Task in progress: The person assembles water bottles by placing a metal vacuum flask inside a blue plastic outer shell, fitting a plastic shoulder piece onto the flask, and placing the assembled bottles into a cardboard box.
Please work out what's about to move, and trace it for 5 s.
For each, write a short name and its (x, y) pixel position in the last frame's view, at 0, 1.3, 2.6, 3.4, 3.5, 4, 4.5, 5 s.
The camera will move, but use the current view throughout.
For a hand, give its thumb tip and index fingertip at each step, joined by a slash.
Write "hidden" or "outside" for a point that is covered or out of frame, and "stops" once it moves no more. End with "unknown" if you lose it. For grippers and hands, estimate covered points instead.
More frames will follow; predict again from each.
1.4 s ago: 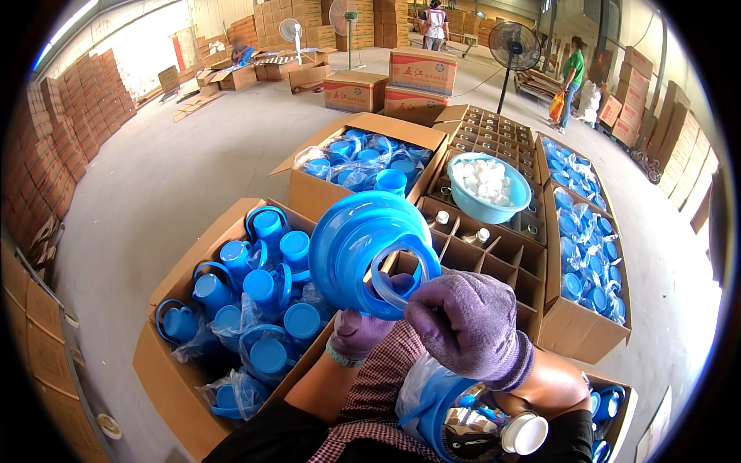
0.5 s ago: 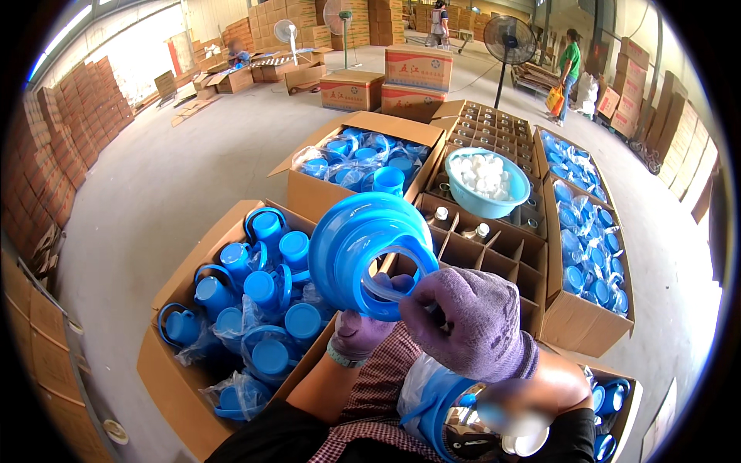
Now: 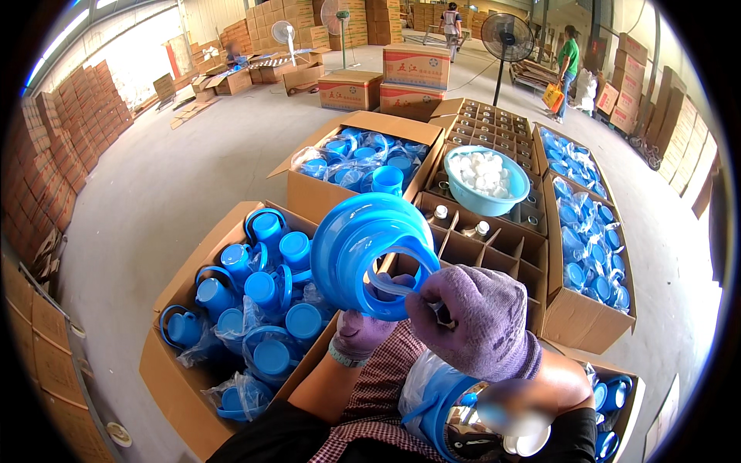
translucent sealing ring: (398, 270) (395, 280) (404, 292) (416, 271) (417, 277) (403, 289) (409, 283) (406, 293)
left hand: (334, 318)/(385, 271) (336, 318)/(391, 270) (340, 327)/(384, 272) (324, 321)/(372, 266) (320, 326)/(381, 276) (318, 322)/(386, 284) (332, 330)/(381, 278) (320, 325)/(371, 274)
right hand: (407, 305)/(427, 295) (406, 309)/(421, 295) (416, 326)/(416, 305) (437, 320)/(437, 300) (418, 324)/(432, 313) (406, 339)/(416, 324) (422, 328)/(433, 306) (425, 329)/(434, 307)

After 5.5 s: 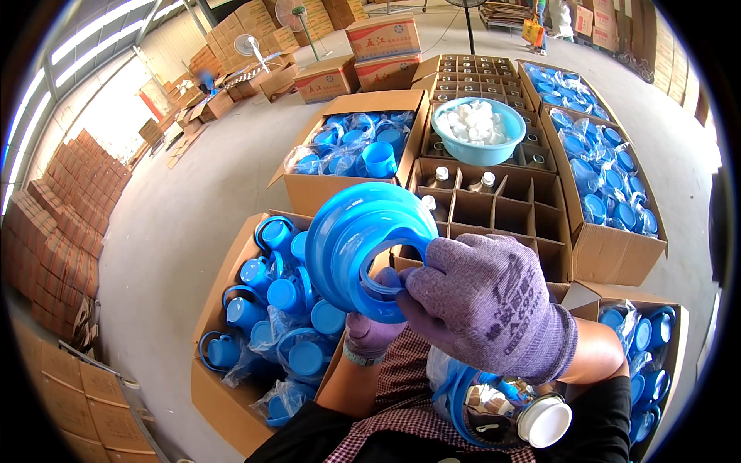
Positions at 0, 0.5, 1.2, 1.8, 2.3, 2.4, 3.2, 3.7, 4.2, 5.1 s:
blue plastic shoulder piece: (369, 248) (371, 250) (372, 251) (371, 250) (372, 259) (376, 260) (381, 272) (381, 278) (388, 287) (390, 290)
translucent sealing ring: (381, 278) (378, 281) (381, 282) (384, 288) (390, 297) (391, 298) (399, 309) (405, 306) (408, 317) (407, 314)
left hand: (324, 327)/(380, 259) (316, 323)/(369, 278) (313, 330)/(374, 261) (325, 319)/(381, 270) (346, 314)/(377, 251) (349, 306)/(373, 249) (364, 328)/(368, 263) (382, 333)/(379, 267) (360, 329)/(369, 264) (349, 322)/(373, 270)
right hand: (416, 318)/(420, 296) (404, 331)/(420, 302) (412, 325)/(422, 301) (407, 301)/(383, 256) (412, 313)/(409, 294) (414, 314)/(413, 296) (431, 320)/(419, 304) (426, 311)/(410, 300) (434, 321)/(423, 307) (425, 306)/(416, 298)

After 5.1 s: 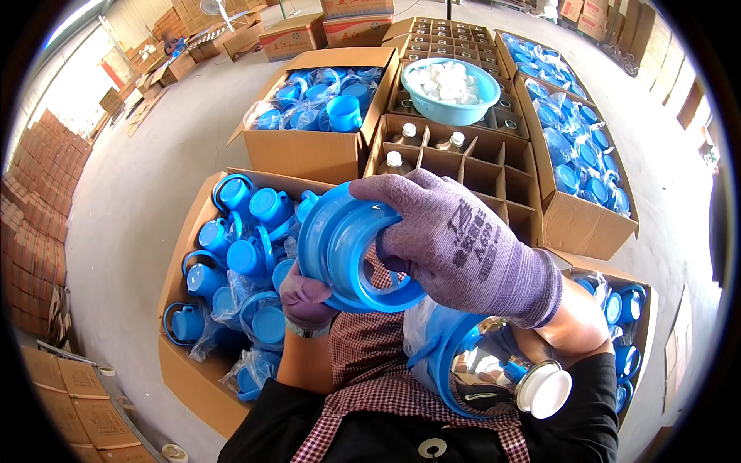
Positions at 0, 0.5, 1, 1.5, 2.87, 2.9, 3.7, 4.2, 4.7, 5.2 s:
blue plastic shoulder piece: (359, 247) (362, 255) (352, 262) (359, 275) (355, 284) (355, 285) (349, 272) (376, 222) (413, 202) (365, 247)
translucent sealing ring: (380, 274) (385, 280) (367, 282) (366, 285) (375, 294) (375, 294) (373, 289) (422, 140) (414, 150) (383, 176)
left hand: (314, 284)/(338, 225) (304, 280)/(340, 228) (251, 256)/(323, 218) (293, 316)/(338, 262) (304, 352)/(306, 332) (303, 355)/(298, 339) (295, 349)/(313, 287) (324, 284)/(343, 214) (416, 260)/(363, 155) (383, 300)/(356, 216)
right hand: (400, 265)/(390, 256) (409, 286)/(397, 274) (400, 332)/(390, 283) (408, 333)/(388, 290) (394, 313)/(387, 285) (394, 312)/(387, 285) (405, 328)/(383, 298) (453, 172)/(455, 159) (414, 232)/(413, 138) (406, 194)/(404, 183)

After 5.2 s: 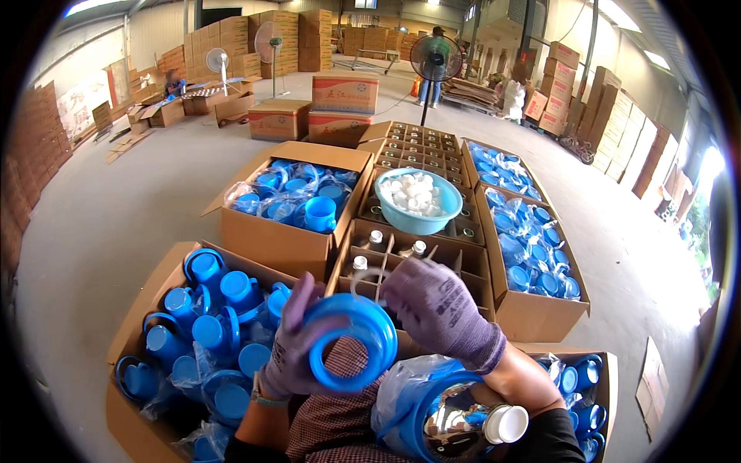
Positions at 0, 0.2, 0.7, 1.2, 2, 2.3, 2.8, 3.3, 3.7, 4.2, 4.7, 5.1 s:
blue plastic shoulder piece: (350, 341) (343, 370) (344, 364) (322, 370) (323, 324) (332, 327) (334, 327) (335, 328) (335, 329) (339, 338) (343, 350) (335, 352)
translucent sealing ring: (369, 286) (355, 307) (352, 301) (363, 309) (333, 341) (334, 337) (336, 338) (335, 339) (336, 341) (337, 358) (348, 353) (338, 355)
left hand: (361, 384)/(346, 316) (338, 407)/(366, 350) (343, 402)/(366, 342) (326, 389)/(342, 328) (348, 363)/(309, 294) (356, 369)/(318, 298) (358, 371)/(322, 297) (359, 370)/(329, 300) (357, 369)/(328, 299) (364, 379)/(336, 304) (373, 381)/(339, 343) (369, 385)/(322, 338)
right hand: (387, 301)/(385, 292) (364, 316)/(363, 307) (375, 300)/(362, 300) (388, 333)/(380, 317) (360, 374)/(373, 366) (352, 372)/(367, 364) (355, 371)/(366, 361) (356, 366)/(370, 358) (350, 368)/(364, 363) (350, 362)/(349, 349) (353, 364)/(350, 362) (347, 371)/(338, 365)

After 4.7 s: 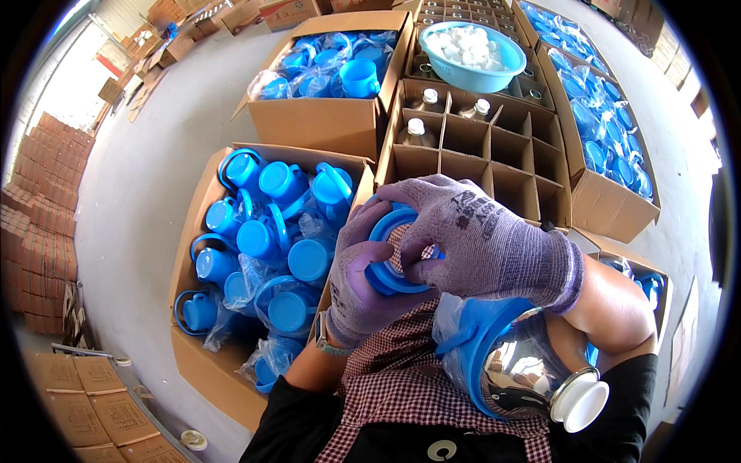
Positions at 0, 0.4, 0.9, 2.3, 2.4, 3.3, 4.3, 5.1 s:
blue plastic shoulder piece: (401, 248) (389, 252) (395, 272) (388, 283) (387, 284) (383, 279) (396, 294) (391, 302)
translucent sealing ring: (408, 252) (394, 256) (400, 277) (391, 295) (390, 296) (386, 297) (399, 313) (393, 318)
left hand: (441, 286)/(394, 242) (437, 294)/(368, 238) (427, 320)/(409, 283) (403, 328)/(388, 295) (398, 329)/(382, 299) (400, 325)/(378, 294) (391, 349)/(396, 320) (382, 354)/(390, 325)
right hand: (414, 269)/(411, 265) (406, 280)/(395, 271) (403, 292)/(408, 283) (410, 314)/(401, 299) (408, 321)/(401, 307) (404, 290)/(385, 280) (416, 325)/(407, 306) (404, 317)/(403, 309)

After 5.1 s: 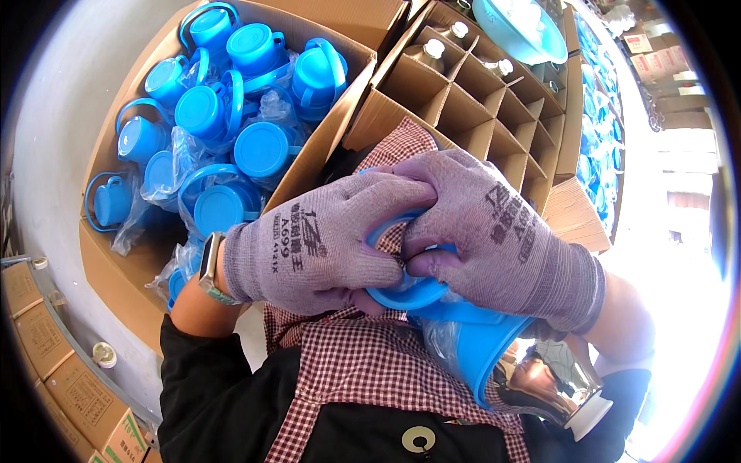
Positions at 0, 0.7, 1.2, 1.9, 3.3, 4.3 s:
blue plastic shoulder piece: (403, 243) (402, 260) (406, 208) (400, 199) (396, 210) (398, 213)
translucent sealing ring: (401, 266) (405, 281) (407, 230) (405, 209) (386, 207) (386, 207)
left hand: (373, 313)/(402, 278) (365, 325)/(395, 295) (375, 250)/(407, 231) (417, 253)/(405, 220) (394, 222)/(387, 216) (394, 228)/(388, 220)
right hand: (418, 269)/(414, 256) (429, 289)/(415, 277) (432, 233)/(426, 230) (448, 218)/(407, 188) (439, 248)/(388, 177) (437, 252)/(383, 167)

